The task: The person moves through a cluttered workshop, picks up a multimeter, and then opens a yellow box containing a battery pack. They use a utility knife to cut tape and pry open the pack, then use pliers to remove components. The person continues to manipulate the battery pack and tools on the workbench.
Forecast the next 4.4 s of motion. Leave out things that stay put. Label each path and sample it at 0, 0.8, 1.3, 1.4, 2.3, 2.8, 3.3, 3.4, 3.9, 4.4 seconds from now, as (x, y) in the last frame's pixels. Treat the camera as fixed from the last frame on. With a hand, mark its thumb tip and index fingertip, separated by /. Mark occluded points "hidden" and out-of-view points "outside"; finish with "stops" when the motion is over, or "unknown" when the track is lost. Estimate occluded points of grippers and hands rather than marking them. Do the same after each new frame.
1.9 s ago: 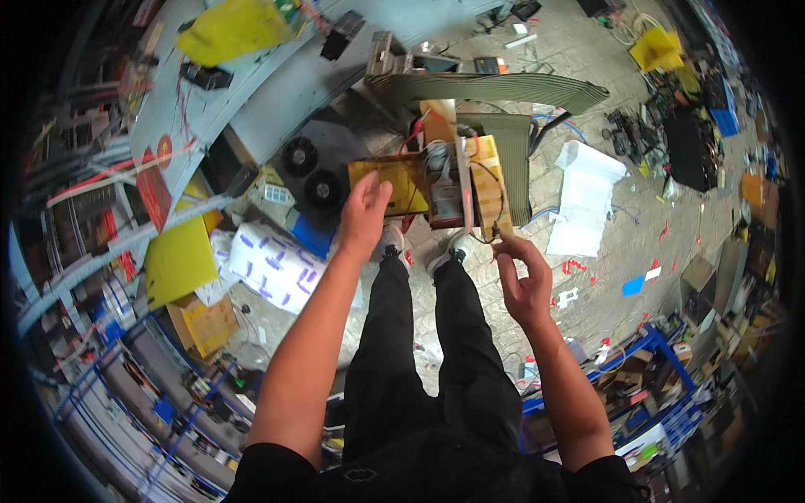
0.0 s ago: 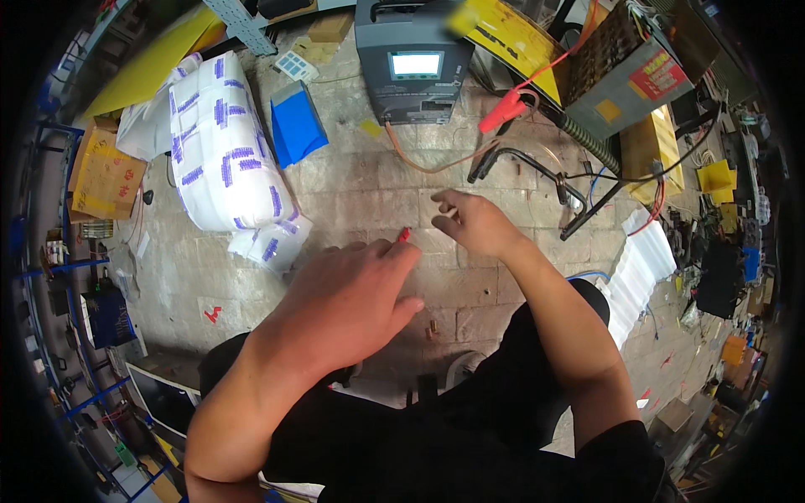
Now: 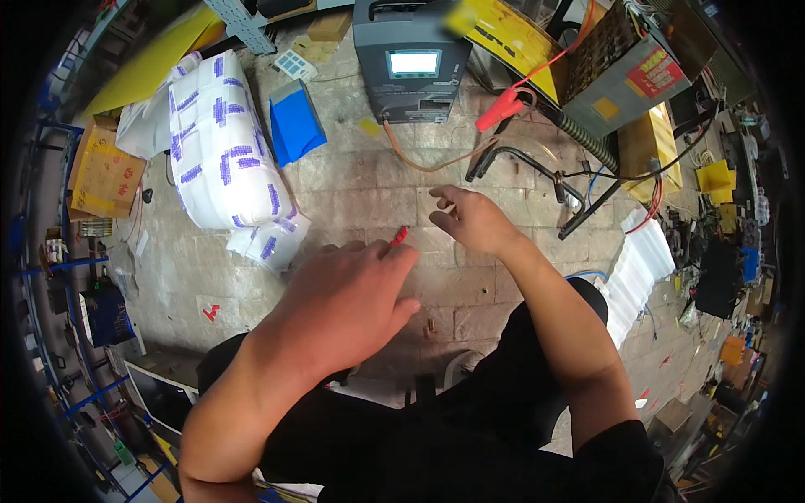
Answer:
left hand: (404, 306)/(401, 261) (334, 336)/(322, 270) (329, 379)/(311, 310) (331, 384)/(314, 316) (324, 375)/(307, 316) (328, 372)/(310, 312) (329, 368)/(311, 311) (333, 367)/(316, 308) (367, 351)/(357, 290) (406, 344)/(398, 282)
right hand: (435, 220)/(436, 196) (415, 178)/(430, 145) (405, 124)/(437, 96) (408, 118)/(439, 93) (400, 111)/(429, 81) (398, 110)/(428, 81) (404, 118)/(415, 92) (400, 135)/(401, 119) (403, 194)/(404, 183) (443, 236)/(444, 222)

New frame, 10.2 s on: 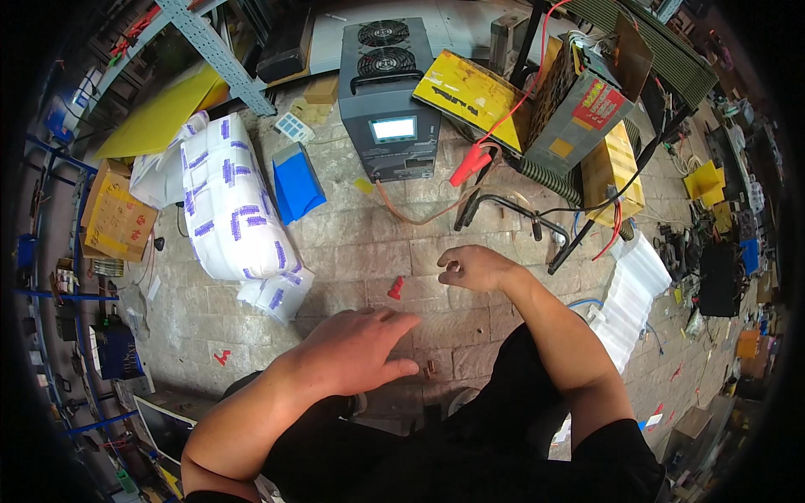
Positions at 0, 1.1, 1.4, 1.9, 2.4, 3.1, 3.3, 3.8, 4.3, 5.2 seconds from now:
right hand: (444, 280)/(444, 266) (445, 279)/(447, 269) (446, 279)/(449, 271) (446, 280)/(451, 274) (446, 281)/(455, 276) (447, 281)/(457, 275) (448, 280)/(457, 275) (447, 280)/(455, 274) (438, 265)/(436, 240) (447, 269)/(455, 239)

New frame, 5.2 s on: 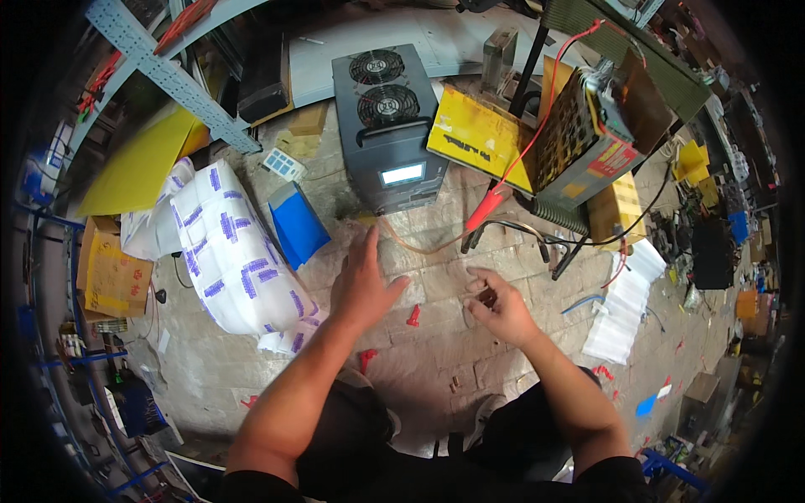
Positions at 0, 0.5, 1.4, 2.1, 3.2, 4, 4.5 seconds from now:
left hand: (402, 279)/(372, 228) (338, 428)/(311, 395) unknown
right hand: (468, 304)/(471, 274) (493, 473)/(490, 453) outside outside outside outside outside

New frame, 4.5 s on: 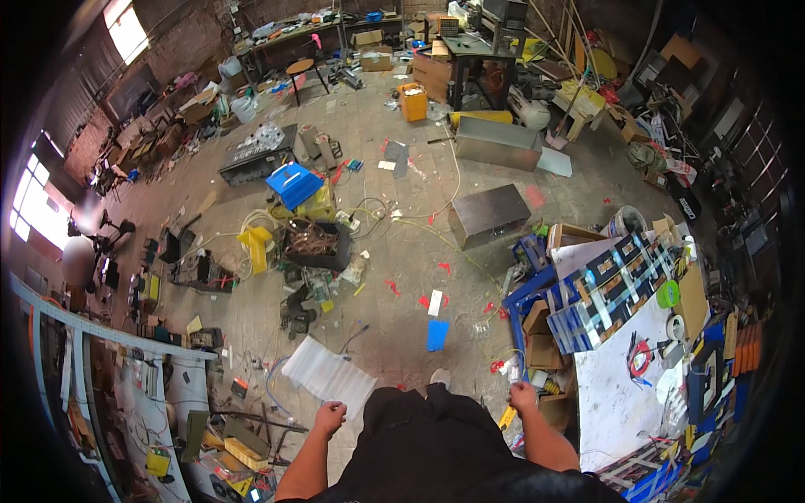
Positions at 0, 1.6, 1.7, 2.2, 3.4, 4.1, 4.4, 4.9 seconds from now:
black metal chair with round brown seat and pink backrest: (302, 68) (302, 68) (302, 68) (302, 68) (302, 68) (302, 67) (300, 69) (267, 76)
left hand: (347, 409)/(343, 407) (357, 195)/(355, 202) (357, 188)/(355, 195) (355, 162)/(353, 169) (303, 77)/(300, 83) (310, 53)/(313, 62) (310, 61)/(312, 63) (250, 76)/(248, 79)
right hand: (510, 388)/(512, 384) (432, 124)/(433, 122) (425, 116)/(425, 114) (463, 127)/(465, 127) (343, 47)/(345, 48) (321, 45)/(326, 43) (315, 47)/(319, 47) (279, 57)/(283, 60)

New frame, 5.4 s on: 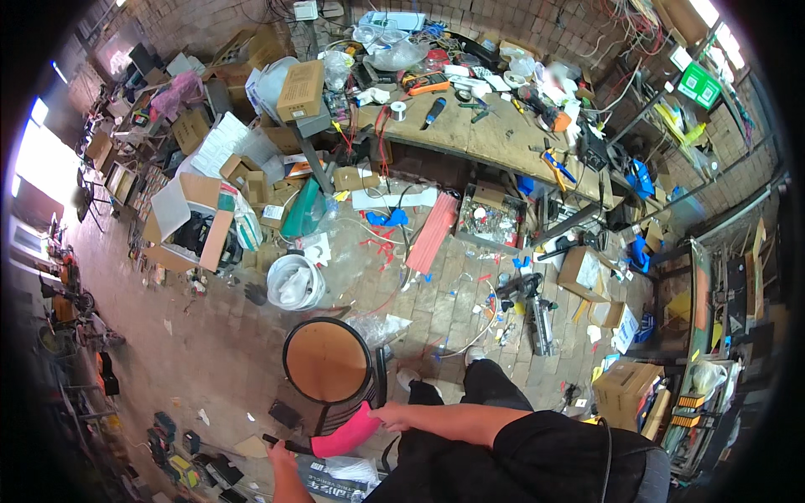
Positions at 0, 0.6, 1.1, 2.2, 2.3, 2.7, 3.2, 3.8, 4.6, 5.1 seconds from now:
orange clamp multimeter with red and black leads: (426, 84) (426, 84) (426, 84) (397, 27) (393, 11) outside outside outside outside outside
left hand: (282, 441)/(276, 436) (326, 332)/(307, 324) (403, 129)/(390, 116) (386, 47)/(385, 50) (384, 30)/(394, 41) outside outside outside outside outside
right hand: (365, 413)/(375, 421) (470, 276)/(468, 280) (503, 208)/(497, 209) (430, 132)/(420, 141) (407, 112)/(395, 130) (473, 95)/(476, 100) (559, 56)/(574, 65) (575, 184)/(578, 187) (468, 186)/(476, 186) (442, 123)/(437, 121)

